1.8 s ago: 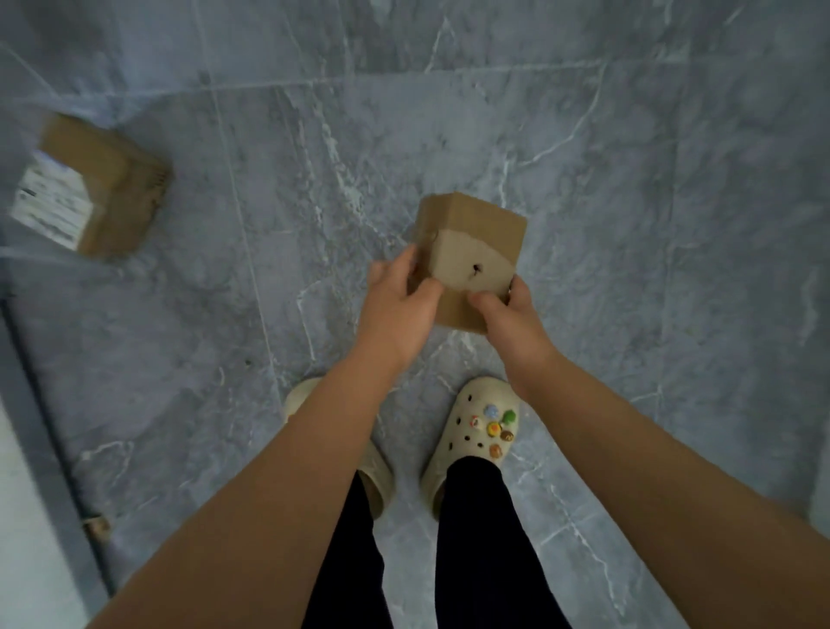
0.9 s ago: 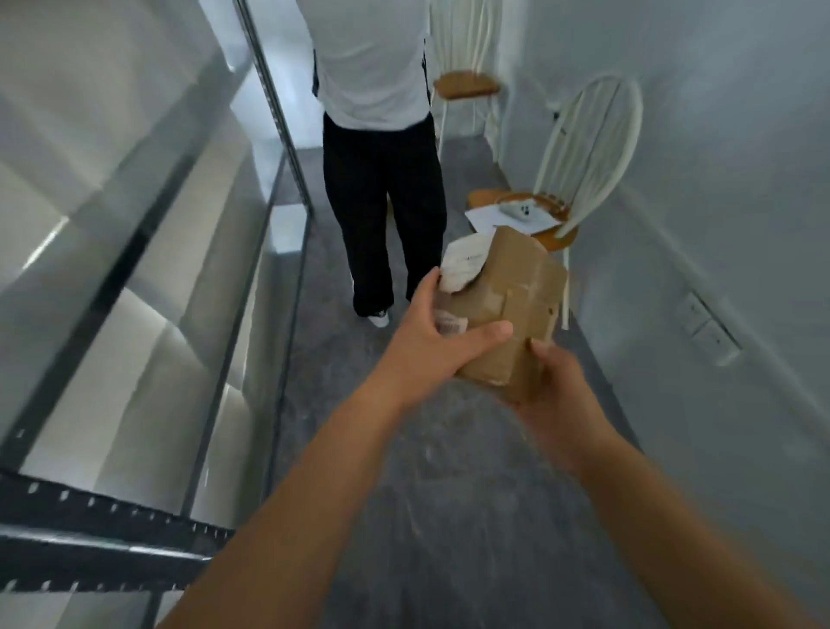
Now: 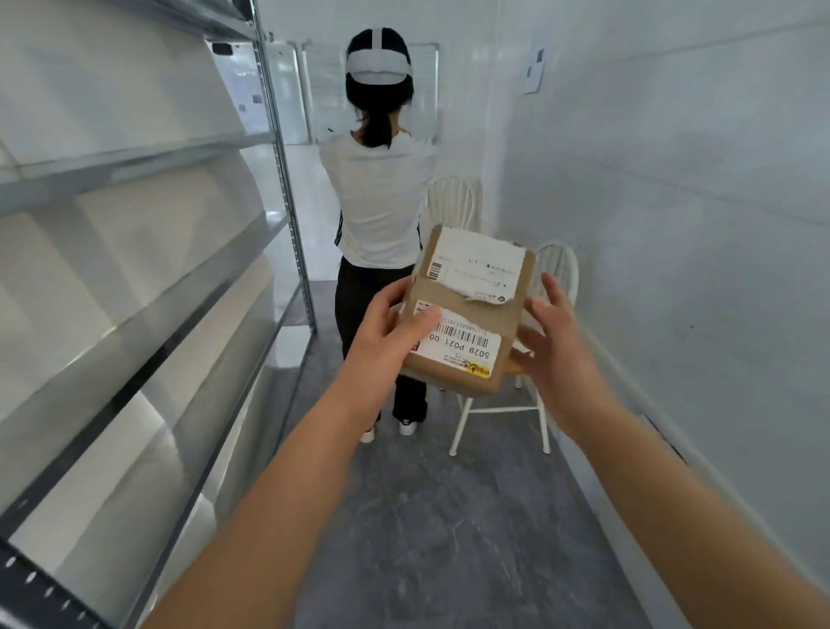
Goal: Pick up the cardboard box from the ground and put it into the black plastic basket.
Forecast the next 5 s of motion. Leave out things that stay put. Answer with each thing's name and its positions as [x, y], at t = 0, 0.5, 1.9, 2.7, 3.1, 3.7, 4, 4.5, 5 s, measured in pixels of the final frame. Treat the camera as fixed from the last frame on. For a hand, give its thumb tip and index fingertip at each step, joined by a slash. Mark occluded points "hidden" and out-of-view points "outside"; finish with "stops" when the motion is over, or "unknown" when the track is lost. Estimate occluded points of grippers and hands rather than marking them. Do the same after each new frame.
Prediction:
cardboard box with two white labels: [467, 309] [562, 354] hidden hidden hidden hidden hidden hidden hidden
left hand: [442, 313]/[426, 279] [530, 269]/[529, 244] unknown
right hand: [527, 297]/[534, 268] [586, 303]/[576, 285] unknown

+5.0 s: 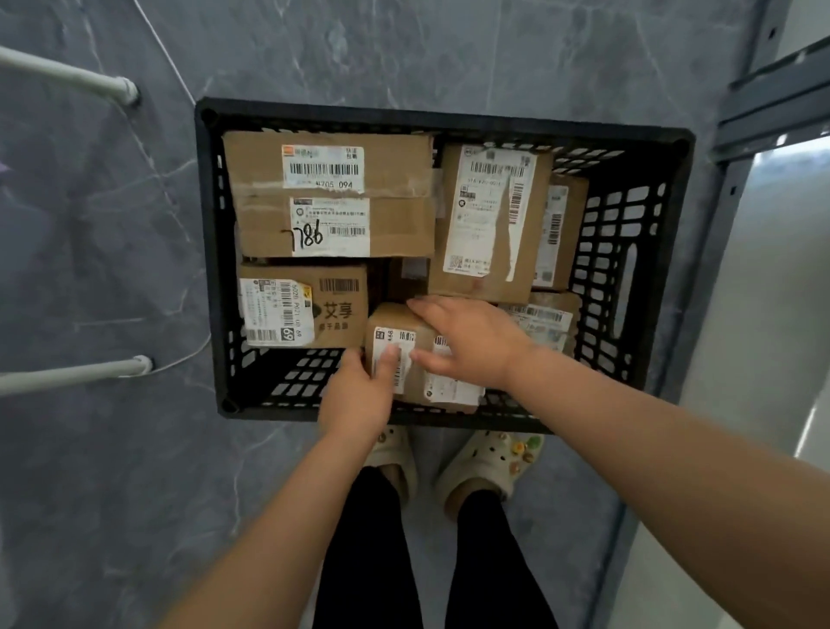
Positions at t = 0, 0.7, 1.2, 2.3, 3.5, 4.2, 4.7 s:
left hand: [392, 340]/[376, 355] [405, 361]/[376, 356] [397, 358]/[364, 360] [396, 357]/[367, 360] unknown
right hand: [408, 347]/[405, 291] [431, 358]/[437, 312] [454, 351]/[468, 325] [488, 322]/[509, 296] unknown

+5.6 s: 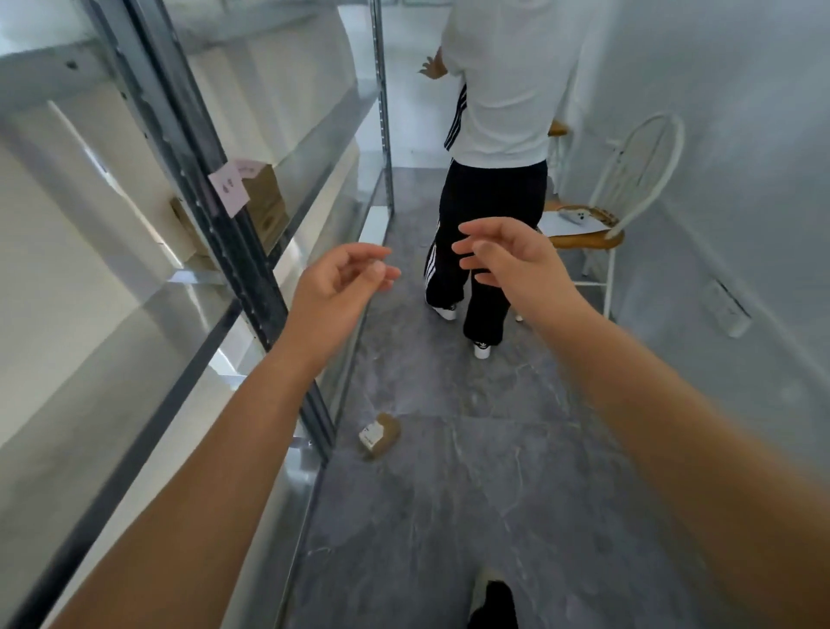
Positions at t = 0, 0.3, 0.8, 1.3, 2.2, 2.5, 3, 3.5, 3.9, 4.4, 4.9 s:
cardboard box with label marked 7917: [379, 434] [379, 434] [379, 434] [379, 434] [385, 405] [399, 324] [423, 196] [447, 124] [450, 124] [327, 123] outside
left hand: [380, 262]/[390, 251] [410, 186]/[417, 178] [361, 203]/[367, 196] [362, 303]/[364, 300] [381, 413]/[371, 414] [392, 320]/[382, 317] [410, 180]/[407, 184] [436, 117]/[420, 112] [434, 85]/[421, 68] [313, 73]/[265, 79] unknown
right hand: [478, 240]/[460, 227] [481, 189]/[467, 177] [417, 200]/[407, 195] [402, 296]/[394, 293] [400, 400]/[401, 388] [410, 322]/[410, 323] [433, 185]/[433, 188] [471, 115]/[493, 112] [454, 116]/[445, 102] [344, 100]/[307, 113] outside

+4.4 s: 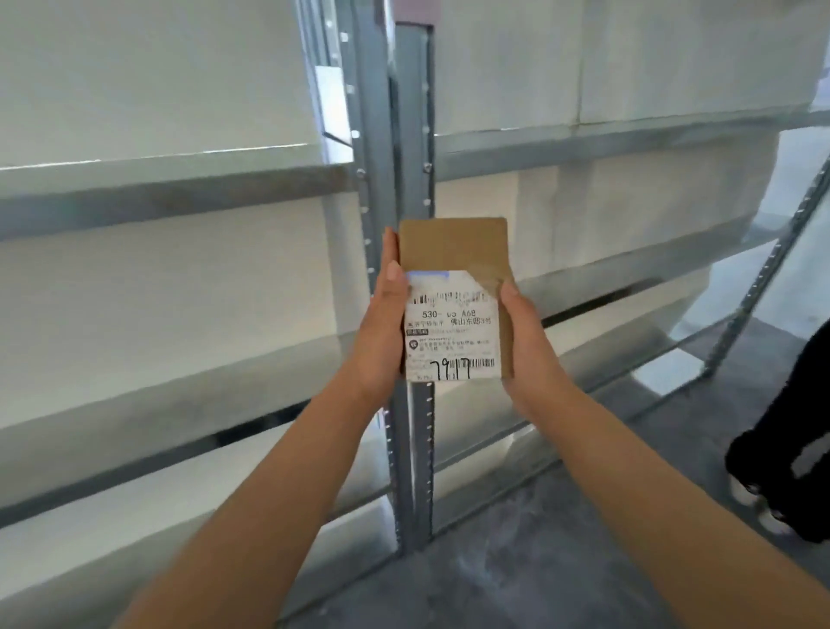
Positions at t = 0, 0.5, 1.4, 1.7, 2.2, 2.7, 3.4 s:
cardboard box with label marked 7917: [454, 300] outside hidden hidden hidden hidden outside
left hand: [408, 257]/[406, 236] outside unknown
right hand: [489, 284]/[466, 274] outside unknown

